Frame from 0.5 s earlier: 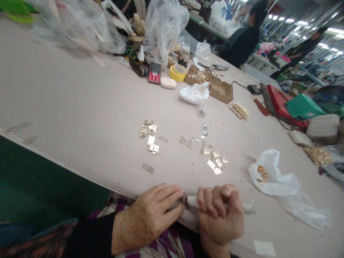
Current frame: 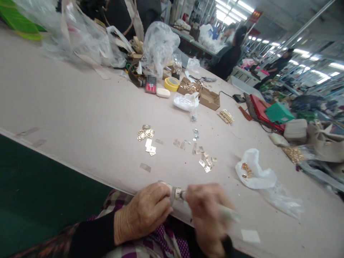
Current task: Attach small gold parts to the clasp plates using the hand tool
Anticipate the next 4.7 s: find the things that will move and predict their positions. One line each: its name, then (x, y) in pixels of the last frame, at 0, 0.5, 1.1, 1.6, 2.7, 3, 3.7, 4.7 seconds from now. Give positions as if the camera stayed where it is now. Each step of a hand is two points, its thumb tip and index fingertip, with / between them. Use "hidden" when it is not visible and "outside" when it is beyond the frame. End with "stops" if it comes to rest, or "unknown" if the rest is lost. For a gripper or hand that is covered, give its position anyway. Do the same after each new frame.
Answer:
white-handled hand tool: (201, 198) (196, 207) (232, 192) stops
gold clasp plate: (177, 193) (176, 198) (155, 170) (141, 151) stops
gold clasp plate: (202, 163) (202, 163) (202, 163) (202, 163) (209, 163) (201, 166) (197, 180) hidden
small gold part: hidden hidden hidden hidden (215, 175) (208, 178) (198, 183) hidden
left hand: (169, 206)/(167, 212) (177, 204)/(178, 204) (158, 174)/(171, 176) (169, 164)/(175, 163) (205, 166)/(206, 170) (203, 166)/(206, 163) (194, 181)/(203, 182) (183, 185)/(187, 189)

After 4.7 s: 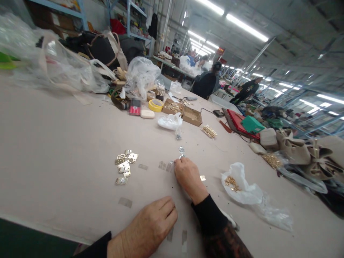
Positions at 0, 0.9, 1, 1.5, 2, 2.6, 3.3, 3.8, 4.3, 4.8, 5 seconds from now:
white-handled hand tool: (227, 217) (227, 217) (227, 217) (227, 217) (221, 212) (204, 209) (197, 205) (199, 207) (183, 213) (190, 212) (211, 223)
left hand: (171, 216)/(176, 221) (168, 225)/(178, 216) (169, 225)/(178, 214) (167, 224)/(176, 216) (166, 224)/(177, 215) (168, 225)/(177, 216) (167, 228)/(177, 216) (165, 229)/(177, 218) (167, 230)/(177, 218) (165, 216)/(171, 217) (170, 210)/(175, 212)
right hand: (179, 166)/(175, 169) (177, 206)/(171, 206) (178, 207)/(171, 208) (180, 205)/(175, 204) (215, 209)/(213, 202) (221, 188)/(219, 209) (206, 188)/(208, 207) (207, 189)/(209, 209) (177, 199)/(183, 220) (187, 195)/(192, 218) (210, 203)/(214, 228)

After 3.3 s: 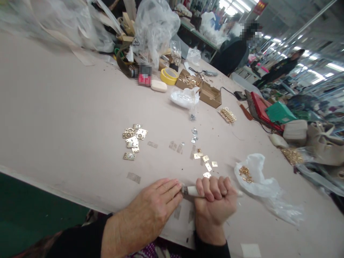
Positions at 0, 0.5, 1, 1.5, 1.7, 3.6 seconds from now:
white-handled hand tool: (211, 191) (214, 194) (200, 202) (208, 201) (233, 217) (226, 208)
gold clasp plate: (182, 190) (182, 190) (179, 188) (181, 192) (183, 196) (192, 202)
left hand: (175, 206)/(186, 197) (173, 207)/(185, 198) (175, 209)/(186, 199) (174, 196)/(180, 198) (179, 191)/(184, 193) (182, 210)/(195, 210)
right hand: (223, 177)/(221, 195) (226, 178)/(223, 197) (192, 184)/(195, 205) (204, 183)/(207, 206) (234, 197)/(234, 222) (258, 206)/(234, 209)

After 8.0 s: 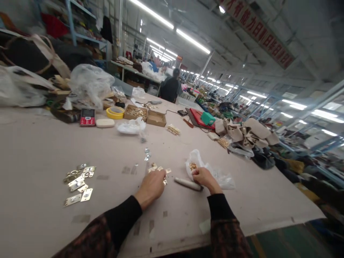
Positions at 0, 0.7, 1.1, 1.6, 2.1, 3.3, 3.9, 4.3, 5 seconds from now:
gold clasp plate: (164, 182) (149, 193) (140, 200) (139, 202) (138, 202) (139, 206) (139, 205) (139, 205) (134, 209)
small gold part: hidden (196, 174) (187, 180) (171, 190) (145, 206) (141, 205) hidden hidden hidden
left hand: (164, 181)/(163, 180) (152, 195)/(153, 194) (143, 200)/(146, 193) (139, 204)/(144, 197) (139, 205)/(144, 198) (138, 210)/(148, 207) (137, 204)/(145, 204) (138, 211)/(143, 211) (130, 220)/(140, 210)
right hand: (189, 176)/(194, 181) (193, 176)/(195, 180) (177, 203)/(177, 205) (176, 204)/(177, 206) (150, 209)/(144, 211) (147, 207)/(140, 210) (147, 201)/(144, 203) (145, 163)/(140, 160) (141, 176)/(140, 175)

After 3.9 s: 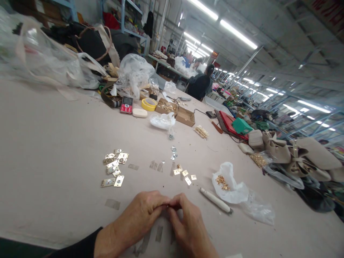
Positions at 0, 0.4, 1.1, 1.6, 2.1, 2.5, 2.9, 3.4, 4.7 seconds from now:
gold clasp plate: (165, 208) (164, 206) (159, 210) (159, 210) (160, 209) (159, 212) (157, 212) (159, 210) (163, 209)
left hand: (164, 206)/(172, 210) (164, 214)/(168, 215) (157, 222)/(166, 214) (156, 228)/(166, 214) (157, 230)/(166, 215) (156, 229)/(165, 215) (155, 229)/(163, 217) (156, 230)/(165, 214) (156, 226)/(167, 215)
right hand: (175, 208)/(172, 208) (174, 163)/(169, 157) (170, 177)/(168, 175) (165, 215)/(159, 211) (166, 212)/(160, 209) (166, 210)/(160, 209) (164, 208)/(161, 213) (165, 208)/(164, 215) (233, 200)/(229, 195)

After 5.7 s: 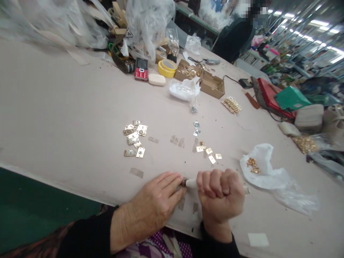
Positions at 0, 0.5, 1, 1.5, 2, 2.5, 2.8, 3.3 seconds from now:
white-handled hand tool: (215, 186) (216, 190) (237, 200) (238, 211) (221, 197) (214, 192) (212, 192) (207, 199)
gold clasp plate: (183, 182) (184, 184) (183, 184) (184, 189) (186, 189) (185, 188) (186, 187) (182, 185)
left hand: (179, 199)/(187, 190) (179, 201)/(188, 191) (176, 201)/(180, 200) (182, 186)/(183, 189) (178, 211)/(188, 198) (180, 211)/(189, 199) (182, 210)/(189, 197) (181, 211)/(184, 206)
right hand: (229, 172)/(227, 193) (229, 174)/(228, 196) (227, 183)/(224, 208) (246, 191)/(245, 218) (244, 184)/(238, 201) (237, 178)/(233, 194) (235, 180)/(232, 197) (200, 188)/(203, 210)

